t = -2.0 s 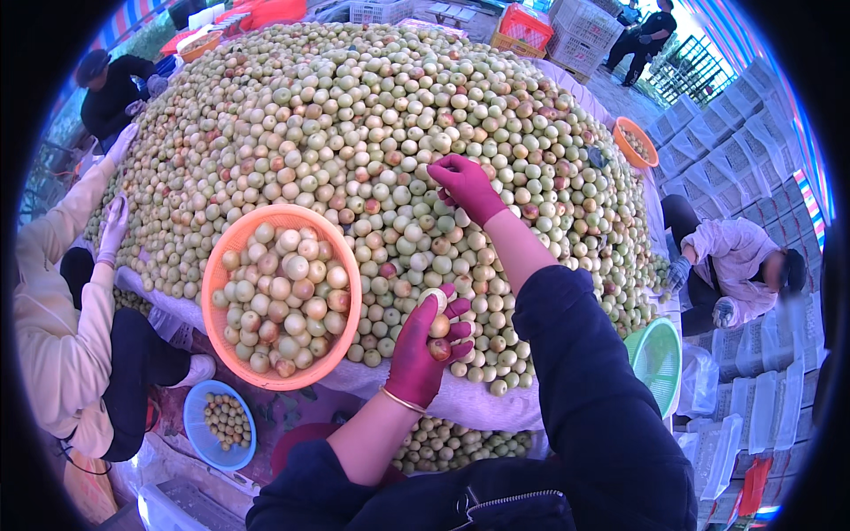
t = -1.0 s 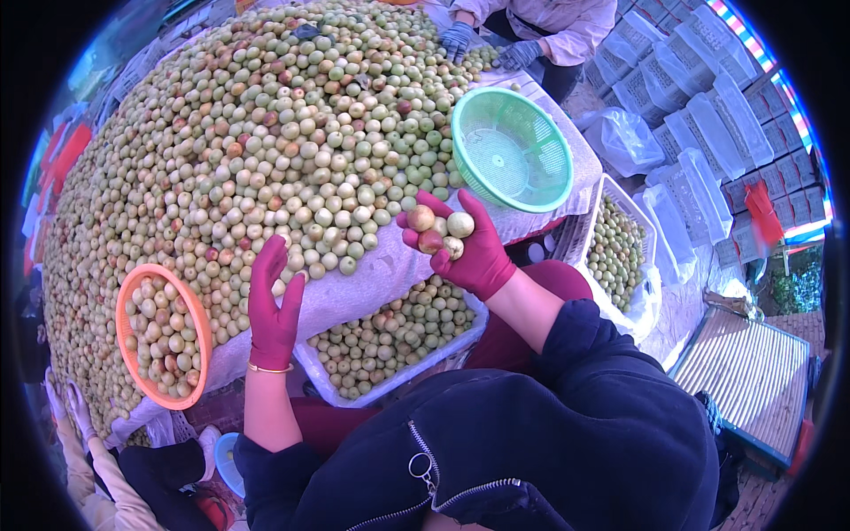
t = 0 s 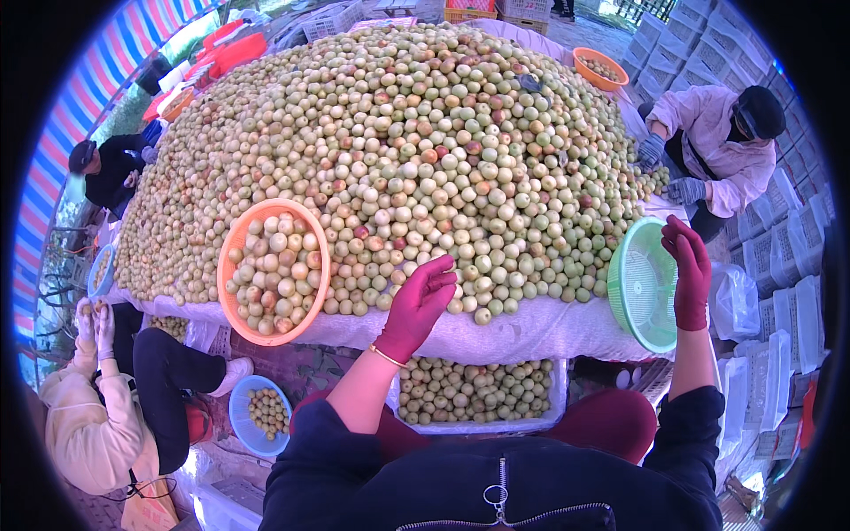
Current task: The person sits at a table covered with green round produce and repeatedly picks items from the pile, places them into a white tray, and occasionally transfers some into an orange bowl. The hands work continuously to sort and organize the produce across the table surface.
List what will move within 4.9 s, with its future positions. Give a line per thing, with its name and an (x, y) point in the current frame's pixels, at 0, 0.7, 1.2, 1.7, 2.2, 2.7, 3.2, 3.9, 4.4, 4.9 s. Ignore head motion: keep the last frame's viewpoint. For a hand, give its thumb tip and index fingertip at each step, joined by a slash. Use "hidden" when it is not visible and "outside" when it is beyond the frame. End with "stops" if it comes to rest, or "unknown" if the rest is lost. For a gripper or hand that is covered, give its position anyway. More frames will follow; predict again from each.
large pale yellow plum: hidden hidden hidden hidden (376, 232) (397, 248) (402, 243) (430, 280) (453, 310) (337, 273)
pair of pale plums: hidden hidden hidden hidden hidden hidden (438, 112) (445, 260) (489, 297) hidden
left hand: (450, 289)/(447, 260) (423, 257)/(431, 241) (416, 255)/(427, 241) (423, 258)/(435, 245) (365, 245)/(388, 234) (372, 241)/(395, 227) (392, 241)/(401, 231) (387, 254)/(388, 232) (469, 313)/(467, 301) (481, 351)/(489, 332)
right hand: (681, 239)/(673, 221) (376, 111)/(373, 92) (374, 128)/(364, 120) (412, 114)/(416, 112) (372, 226)/(358, 217) (443, 80)/(438, 64) (427, 96)/(423, 104) (464, 221)/(434, 232) (502, 285)/(478, 273) (487, 339)/(474, 323)

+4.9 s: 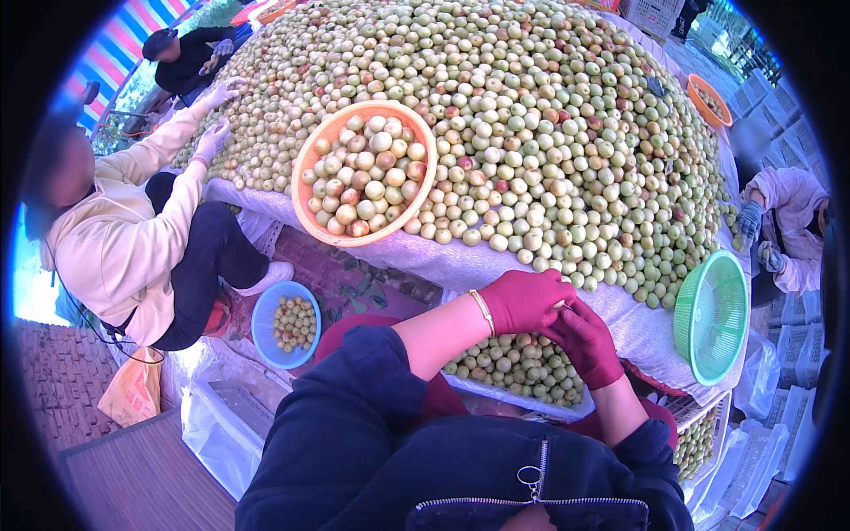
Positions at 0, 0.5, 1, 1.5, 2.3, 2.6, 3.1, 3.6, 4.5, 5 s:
large pale yellow plum: (439, 190) (352, 143) hidden hidden hidden hidden hidden hidden hidden hidden
left hand: (553, 318)/(565, 302) (333, 149)/(316, 135) (530, 232)/(533, 193) (540, 310)/(563, 275) (537, 298)/(537, 286) (533, 310)/(533, 296) (529, 310)/(533, 292) (531, 311)/(536, 293) (512, 204)/(523, 203) (501, 189)/(524, 205)
right hand: (566, 307)/(553, 288) (600, 298)/(583, 279) (571, 324)/(572, 291) (578, 321)/(579, 284) (553, 242)/(548, 225) (547, 249)/(544, 240) (538, 228)/(537, 224) (545, 198)/(542, 192) (546, 187)/(541, 175) (541, 174)/(536, 184)

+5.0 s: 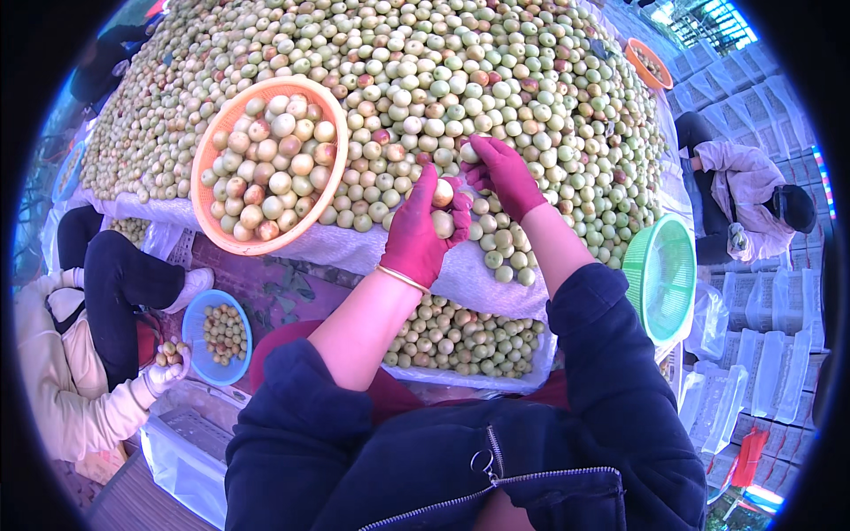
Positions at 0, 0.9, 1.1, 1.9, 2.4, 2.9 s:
small handful of green plums: (441, 208) (529, 306) (525, 308) (530, 315) (627, 291) hidden
left hand: (426, 166)/(453, 180) (540, 309)/(539, 289) (538, 306)/(539, 283) (535, 280)/(540, 284) (497, 211)/(512, 208) (460, 172)/(477, 164)
right hand: (470, 143)/(463, 153) (547, 276)/(519, 276) (545, 284)/(506, 285) (559, 280)/(510, 275) (648, 281)/(631, 256) (625, 311)/(641, 280)

